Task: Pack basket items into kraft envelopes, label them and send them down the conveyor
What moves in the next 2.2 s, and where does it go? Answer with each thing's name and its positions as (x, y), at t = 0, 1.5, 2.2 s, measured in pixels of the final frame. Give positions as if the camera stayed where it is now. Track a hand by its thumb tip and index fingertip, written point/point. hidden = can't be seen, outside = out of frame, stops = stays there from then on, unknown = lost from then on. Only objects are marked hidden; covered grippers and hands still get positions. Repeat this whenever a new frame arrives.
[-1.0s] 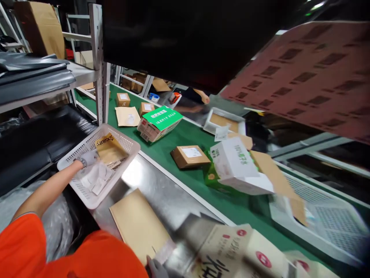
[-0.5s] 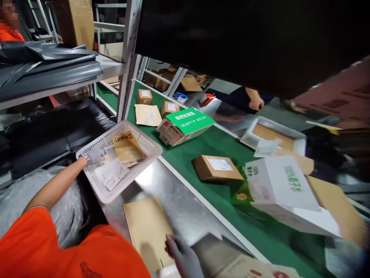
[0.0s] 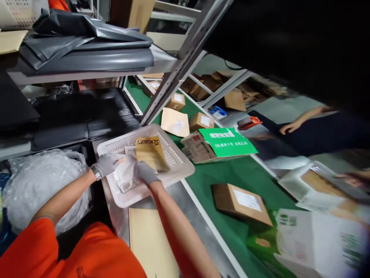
yellow-brown product packet: (151, 154) (184, 201) outside
left hand: (119, 160)/(118, 163) (174, 225)/(174, 216) outside

